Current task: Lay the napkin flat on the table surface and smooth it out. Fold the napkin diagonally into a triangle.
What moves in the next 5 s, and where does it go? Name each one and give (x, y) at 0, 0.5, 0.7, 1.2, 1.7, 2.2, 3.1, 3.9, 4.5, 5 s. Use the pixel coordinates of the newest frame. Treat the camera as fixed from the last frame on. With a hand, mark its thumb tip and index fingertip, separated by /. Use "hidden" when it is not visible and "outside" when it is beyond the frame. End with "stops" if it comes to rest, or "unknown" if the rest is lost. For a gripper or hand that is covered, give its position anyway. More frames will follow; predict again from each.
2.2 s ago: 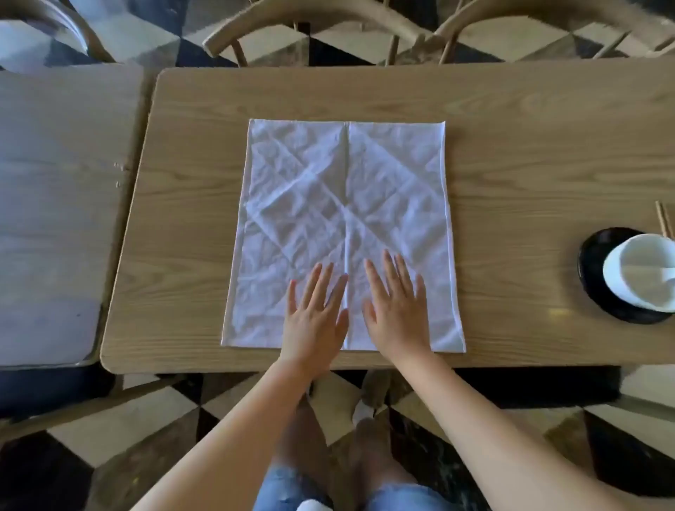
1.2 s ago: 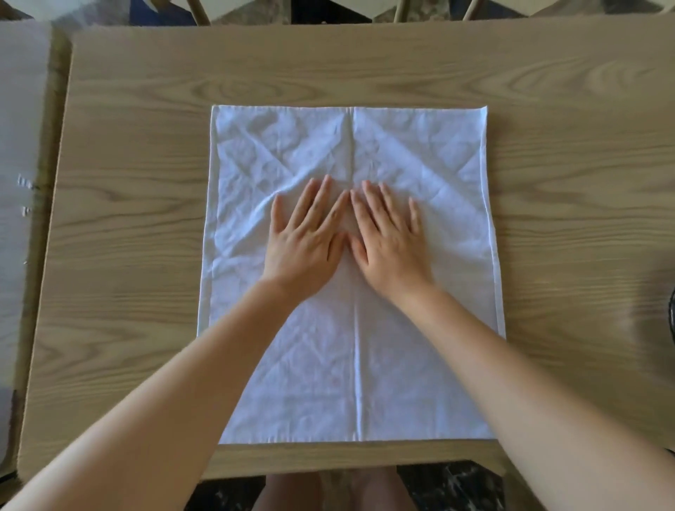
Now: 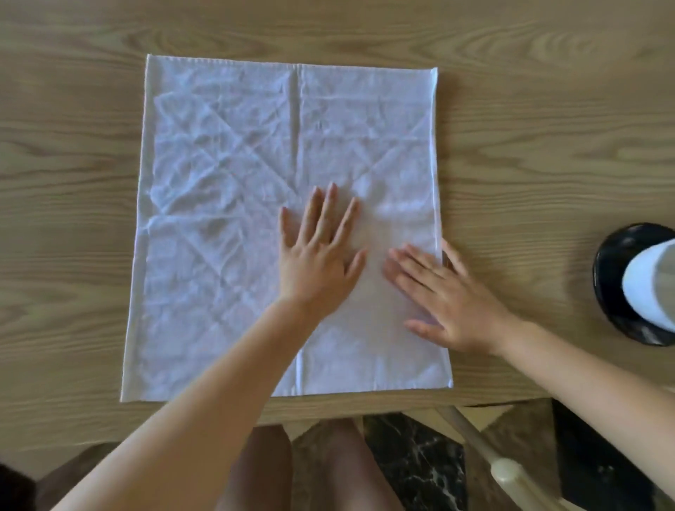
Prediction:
white cloth napkin: (290, 228) (290, 228) (290, 228) (295, 225) (268, 197) (259, 195) (267, 164) (265, 168) (272, 195) (262, 191)
left hand: (362, 251)/(352, 207) (426, 347)/(412, 293) (437, 380)/(408, 310) (356, 335)/(357, 362) (190, 260)/(187, 261) (136, 218)/(139, 228) (179, 259)/(162, 214) (199, 315)/(189, 264) (243, 146)/(235, 100) (208, 106)/(186, 44)
right hand: (400, 318)/(388, 264) (454, 382)/(434, 355) (447, 360)/(437, 359) (403, 268)/(398, 267) (227, 99)/(225, 104) (177, 91)/(180, 98) (182, 173)/(169, 138) (297, 165)/(310, 117) (360, 140)/(380, 96) (392, 107)/(415, 60)

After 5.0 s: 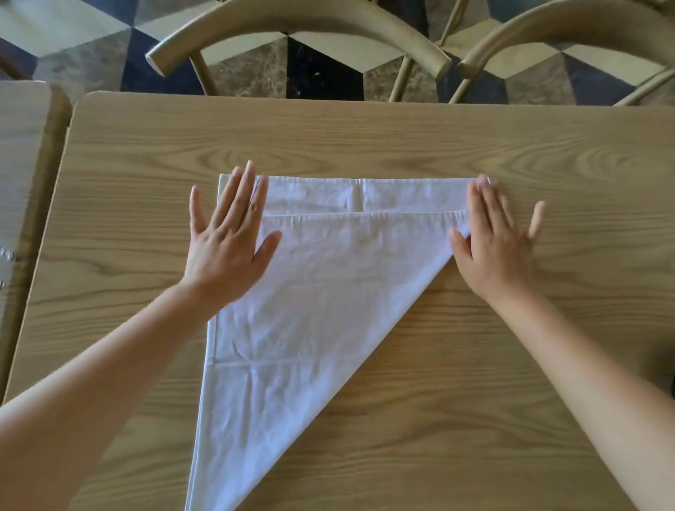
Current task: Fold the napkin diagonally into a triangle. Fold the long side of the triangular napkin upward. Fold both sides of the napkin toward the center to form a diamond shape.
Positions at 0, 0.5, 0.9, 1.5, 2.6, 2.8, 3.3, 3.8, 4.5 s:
white cloth napkin: (311, 290) (310, 290) (306, 304) (319, 314) (314, 304) (323, 306) (360, 389) (379, 411) (362, 440)
left hand: (278, 229)/(261, 174) (279, 197)/(273, 181) (263, 218)/(265, 228) (362, 245)/(359, 199) (313, 219)/(262, 185) (329, 238)/(286, 190) (396, 315)/(366, 247) (389, 329)/(363, 278) (365, 343)/(325, 285)
right hand: (453, 227)/(474, 184) (452, 191)/(441, 185) (486, 221)/(455, 211) (373, 221)/(371, 184) (479, 218)/(478, 220) (495, 251)/(493, 256) (554, 395)/(567, 392) (586, 434)/(580, 441) (425, 349)/(414, 346)

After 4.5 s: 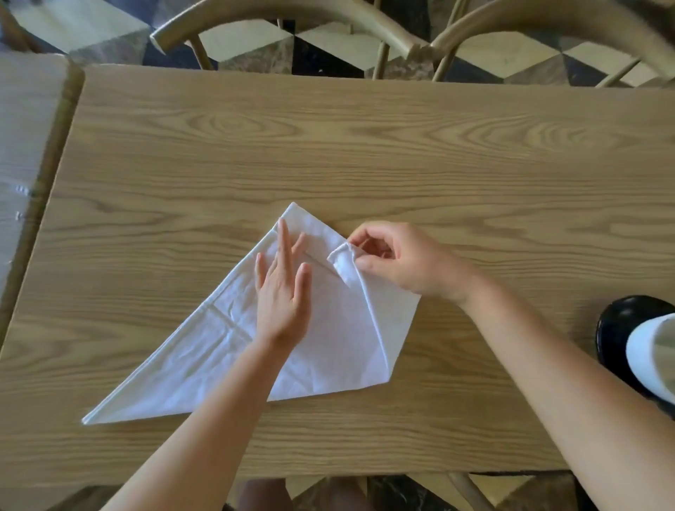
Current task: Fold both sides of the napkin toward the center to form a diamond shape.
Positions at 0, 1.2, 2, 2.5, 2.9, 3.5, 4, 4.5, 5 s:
white cloth napkin: (301, 337) (269, 323) (299, 321) (298, 321) (282, 333) (281, 313) (270, 322) (250, 330) (291, 311)
left hand: (307, 258)/(284, 221) (363, 353)/(368, 312) (332, 249)/(323, 203) (333, 246)/(324, 200) (301, 279)/(290, 231) (153, 397)/(137, 358) (116, 398)/(102, 413) (104, 357)/(148, 368) (257, 312)/(260, 272)
right hand: (353, 260)/(347, 260) (295, 211)/(316, 206) (378, 289)/(396, 250) (319, 403)/(324, 353) (319, 413)/(328, 359) (247, 393)/(251, 341) (216, 413)/(225, 349) (160, 376)/(174, 369) (291, 242)/(293, 246)

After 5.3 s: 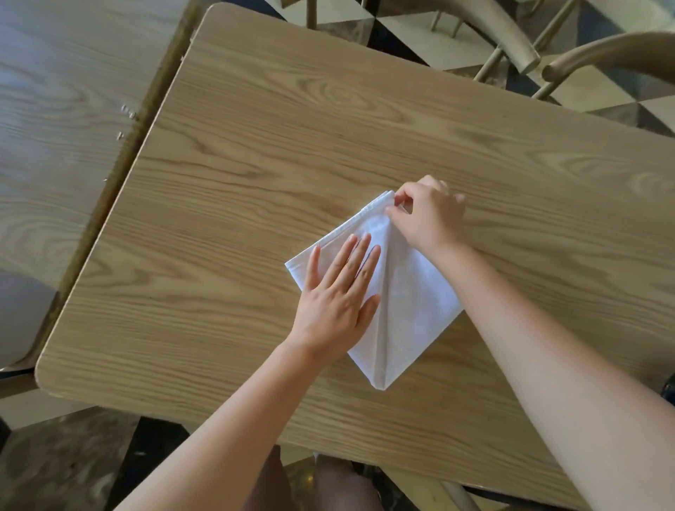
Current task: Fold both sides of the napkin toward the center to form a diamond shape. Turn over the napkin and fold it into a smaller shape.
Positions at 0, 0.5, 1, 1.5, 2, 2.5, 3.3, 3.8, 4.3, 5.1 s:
white cloth napkin: (382, 290) (380, 293) (373, 289) (378, 290) (383, 286) (382, 294) (445, 282) (434, 279) (428, 324) (431, 327)
left hand: (372, 288)/(371, 248) (367, 257)/(358, 218) (386, 393)/(388, 340) (355, 273)/(340, 230) (330, 242)/(320, 215) (339, 242)/(338, 240) (359, 317)/(391, 295) (439, 313)/(431, 249) (427, 381)/(426, 307) (402, 402)/(401, 388)
right hand: (391, 201)/(395, 200) (376, 229)/(371, 195) (379, 229)/(372, 189) (378, 229)/(374, 190) (442, 220)/(446, 195) (421, 250)/(423, 245) (491, 352)/(491, 320) (449, 298)/(466, 255) (441, 360)/(459, 311) (443, 392)/(434, 386)

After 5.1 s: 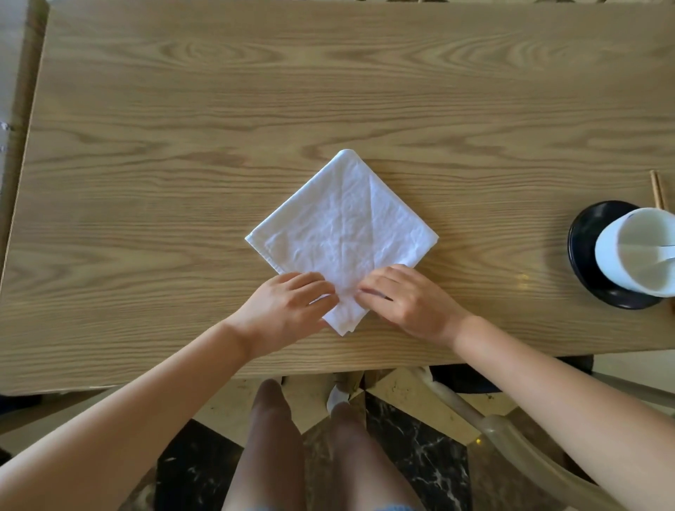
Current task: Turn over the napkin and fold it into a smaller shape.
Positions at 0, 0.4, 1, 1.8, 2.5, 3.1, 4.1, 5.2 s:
white cloth napkin: (343, 239) (343, 238) (350, 226) (352, 221) (351, 224) (350, 223) (362, 230) (340, 214)
left hand: (331, 311)/(331, 301) (306, 282)/(315, 285) (307, 231)/(312, 220) (316, 201)/(319, 188) (344, 225)/(348, 191) (320, 238)/(312, 198) (375, 223)/(367, 177) (340, 173)/(335, 154)
right hand: (370, 293)/(361, 291) (384, 285)/(375, 280) (388, 240)/(390, 240) (390, 204)/(399, 208) (359, 222)/(365, 187) (383, 243)/(382, 203) (418, 248)/(427, 239) (320, 237)/(305, 244)

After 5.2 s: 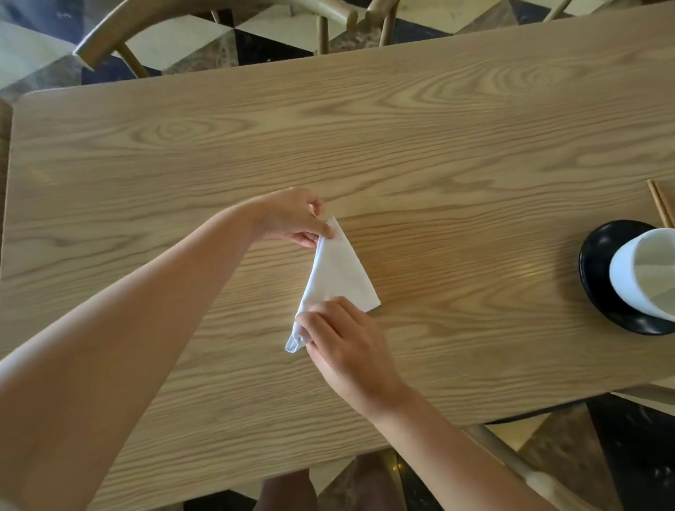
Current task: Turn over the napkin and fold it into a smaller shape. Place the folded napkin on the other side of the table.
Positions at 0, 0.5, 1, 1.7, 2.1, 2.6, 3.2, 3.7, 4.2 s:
white cloth napkin: (337, 284) (335, 286) (337, 282) (335, 284) (332, 289) (333, 295) (403, 306) (573, 394) outside
left hand: (330, 237)/(323, 220) (327, 242)/(324, 226) (342, 284)/(341, 239) (321, 323)/(323, 283) (321, 321)/(308, 271) (331, 330)/(325, 321) (383, 368)/(389, 345) (534, 504)/(523, 429) outside
right hand: (320, 318)/(306, 329) (306, 337)/(297, 340) (346, 285)/(353, 249) (346, 297)/(350, 254) (344, 293)/(351, 253) (355, 297)/(364, 273) (453, 305)/(445, 274) (650, 408)/(640, 364) outside

